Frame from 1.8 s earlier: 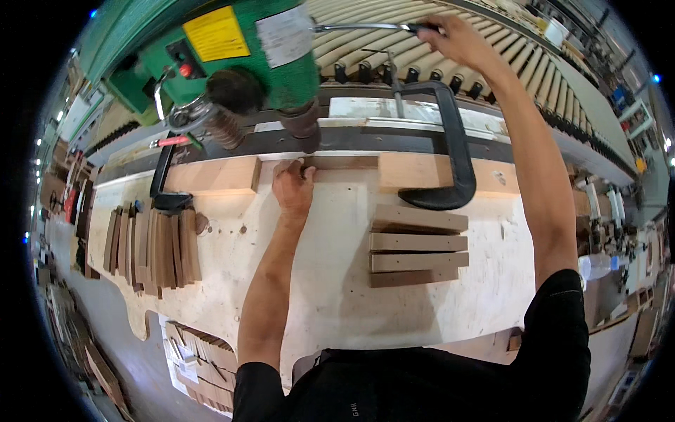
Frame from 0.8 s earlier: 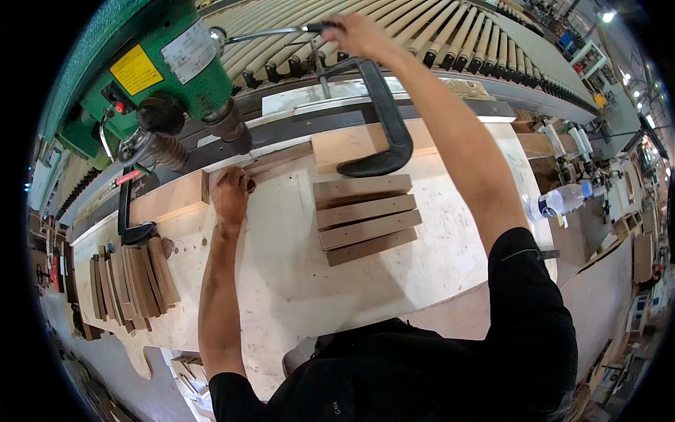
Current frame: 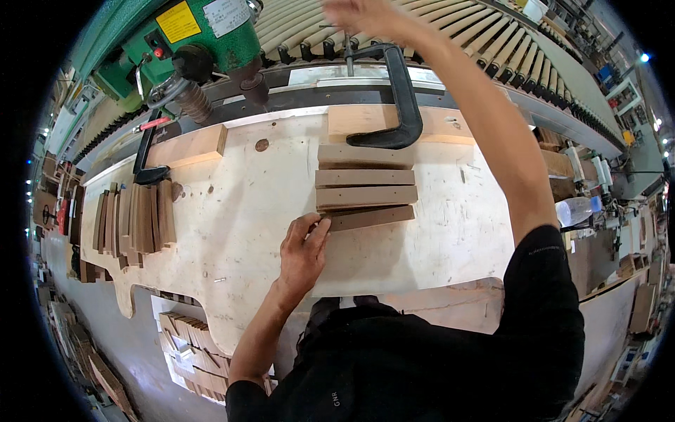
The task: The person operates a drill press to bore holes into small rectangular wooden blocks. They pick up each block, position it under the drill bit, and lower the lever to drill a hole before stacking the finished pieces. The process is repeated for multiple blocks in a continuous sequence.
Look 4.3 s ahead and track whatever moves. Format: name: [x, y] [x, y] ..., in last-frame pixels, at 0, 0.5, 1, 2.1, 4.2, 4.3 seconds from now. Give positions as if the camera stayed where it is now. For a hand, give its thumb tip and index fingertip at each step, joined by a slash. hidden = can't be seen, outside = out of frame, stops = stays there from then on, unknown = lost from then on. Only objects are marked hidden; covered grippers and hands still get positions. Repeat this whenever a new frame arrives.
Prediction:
small wooden block: [367, 217] [372, 214] [372, 211] [380, 208] hidden hidden
left hand: [326, 234]/[329, 221] [370, 255]/[372, 242] [374, 240]/[370, 226] [329, 177]/[327, 160] [232, 210]/[230, 209] [233, 208]/[232, 204]
right hand: [332, 13]/[329, 11] [361, 140]/[361, 134] [350, 155]/[362, 155] [446, 180]/[422, 161] [329, 45]/[329, 41] [336, 50]/[334, 45]

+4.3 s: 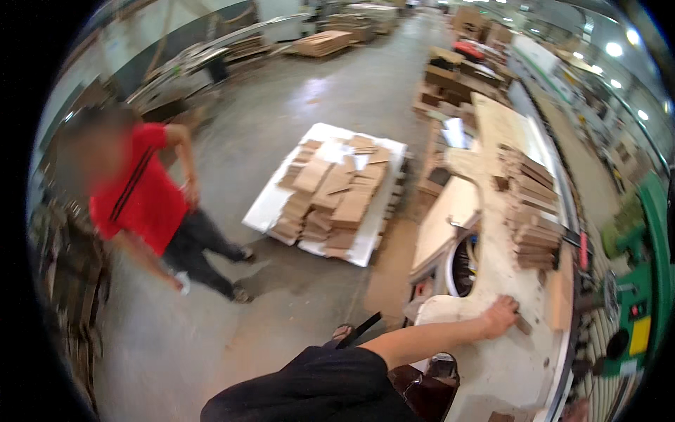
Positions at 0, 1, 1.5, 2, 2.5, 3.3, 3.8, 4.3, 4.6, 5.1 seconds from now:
drill press feed lever: hidden hidden hidden hidden hidden [632, 366] hidden hidden hidden [596, 383]
small wooden block: [519, 322] [517, 313] [508, 307] [511, 307] [510, 317] [536, 358] [554, 358] [553, 368] [549, 353] [550, 352]
left hand: [512, 325]/[513, 322] [502, 310]/[511, 306] [497, 308]/[506, 300] [500, 308]/[505, 303] [503, 320]/[505, 312] [536, 347]/[542, 351] [558, 345]/[568, 338] [556, 358]/[568, 351] [549, 341]/[567, 334] [551, 337]/[568, 331]
right hand: [581, 404]/[583, 398] [518, 415]/[524, 405] [466, 370]/[465, 349] [407, 289]/[407, 274] [520, 378]/[516, 375] unknown

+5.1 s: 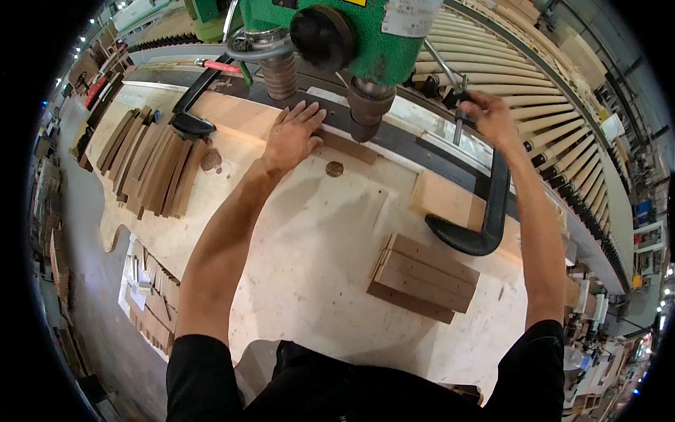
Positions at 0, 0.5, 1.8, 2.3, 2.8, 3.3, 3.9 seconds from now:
drill press feed lever: [447, 72] [433, 85] [459, 62] [472, 81] [482, 99] hidden hidden
small wooden block: [343, 146] [351, 147] [375, 158] [405, 154] [394, 166] [326, 216] [407, 294]
left hand: [318, 141]/[323, 111] [325, 139]/[331, 109] [340, 144]/[341, 146] [372, 152]/[369, 149] [347, 167]/[346, 163] [269, 229]/[272, 215] [357, 289]/[365, 280]
right hand: [462, 107]/[466, 95] [409, 97]/[417, 83] [486, 95]/[486, 87] [461, 97]/[461, 93] [493, 112]/[492, 109] [526, 44]/[519, 47] [513, 38]/[509, 35]

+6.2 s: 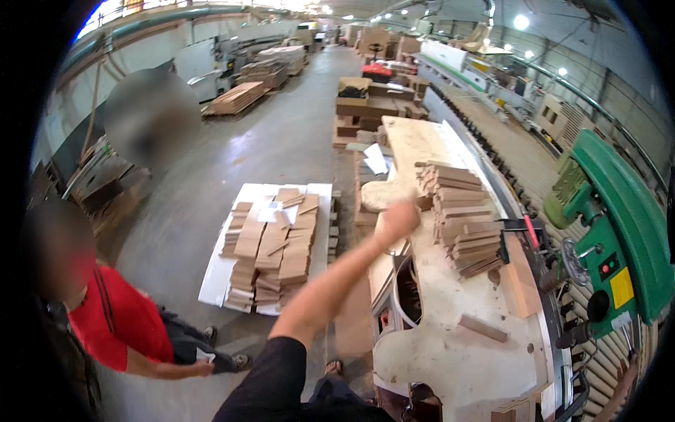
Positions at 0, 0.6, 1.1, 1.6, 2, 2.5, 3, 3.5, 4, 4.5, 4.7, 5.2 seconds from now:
drill press feed lever: [630, 341] [626, 349] [624, 353] [625, 339] [621, 333] [620, 351] [603, 359] [585, 345] [589, 342] [618, 337] [603, 339] [578, 339]
small wooden block: [483, 328] [483, 328] [483, 328] [491, 333] [521, 352] [534, 342] [533, 341] [531, 340] [534, 336] [537, 359] stops
left hand: [412, 215]/[412, 210] [405, 119]/[410, 111] [424, 147]/[426, 134] [476, 330]/[485, 324] [515, 345]/[522, 346] [534, 338]/[540, 331] [528, 335]/[542, 323] [524, 332]/[539, 321] [528, 329]/[539, 317] [532, 350]/[536, 340] [533, 347]/[535, 339] [533, 345]/[534, 342]
right hand: [635, 362]/[635, 359] [635, 355]/[627, 359] [631, 363]/[631, 358] [633, 355]/[632, 350] [629, 354]/[627, 350] [624, 363]/[625, 361] [603, 372]/[606, 368] [575, 345]/[580, 339] [581, 358]/[587, 354] [621, 359]/[624, 354] [599, 363]/[602, 360] [573, 337]/[579, 333]

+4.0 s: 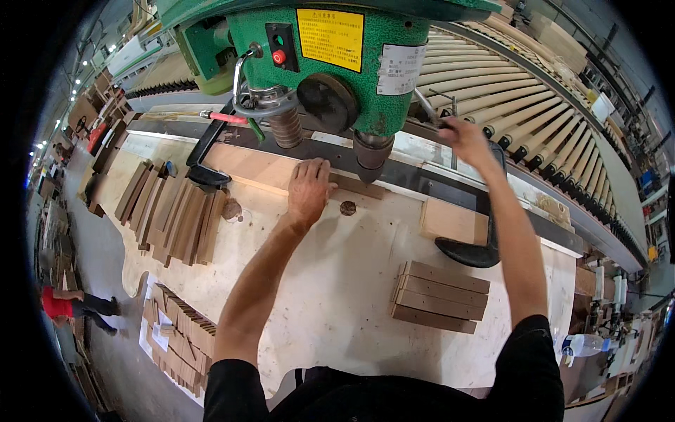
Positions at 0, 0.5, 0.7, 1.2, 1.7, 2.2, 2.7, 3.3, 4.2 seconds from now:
drill press feed lever: [430, 110] [460, 73] [442, 92] [413, 119] [452, 65] [453, 63] [453, 60] [477, 74] [469, 73]
small wooden block: [347, 185] [386, 193] [386, 193] [388, 195] [375, 198] [417, 323] [438, 319] stops
small wooden block: hidden hidden hidden hidden hidden hidden hidden [217, 216] [348, 183]
left hand: [334, 185]/[329, 164] [368, 192]/[357, 181] [363, 191]/[355, 183] [359, 190]/[357, 186] [335, 197]/[339, 187] [359, 316]/[371, 304] [385, 317]/[393, 305] [223, 231]/[218, 224] [333, 185]/[338, 179]
right hand: [439, 133]/[444, 121] [500, 91]/[497, 81] [472, 119]/[472, 110] [402, 125]/[407, 113] [499, 83]/[498, 78] [496, 75]/[496, 74] [474, 74]/[472, 70] [507, 86]/[511, 78] [504, 88]/[504, 79]

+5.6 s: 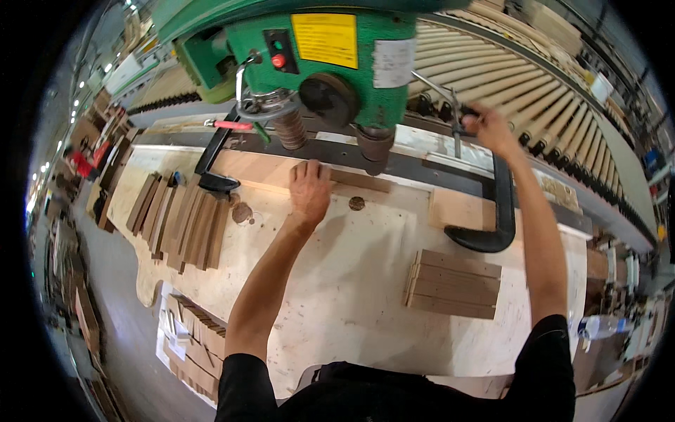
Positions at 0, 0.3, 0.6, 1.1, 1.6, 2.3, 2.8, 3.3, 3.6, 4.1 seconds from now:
drill press feed lever: [443, 94] [459, 66] [455, 68] [418, 112] [447, 101] hidden hidden [463, 57] [469, 58] [467, 60]
small wooden block: [353, 180] [372, 184] [391, 188] [393, 192] [393, 189] [384, 320] [426, 312] [436, 313] stops
small wooden block: hidden hidden hidden hidden hidden hidden hidden [215, 232] [223, 229] [231, 220]
left hand: [334, 181]/[329, 167] [347, 186]/[343, 179] [368, 188]/[360, 183] [365, 192]/[359, 186] [365, 192]/[365, 185] [336, 322]/[346, 310] [390, 315]/[393, 307] [228, 247]/[218, 237] [238, 243]/[230, 233] [230, 231]/[224, 224]
right hand: [464, 117]/[467, 107] [496, 79]/[495, 69] [493, 85]/[492, 74] [418, 129]/[424, 114] [459, 122]/[463, 110] [490, 63]/[487, 62] [478, 56]/[476, 53] [497, 67]/[497, 55] stops

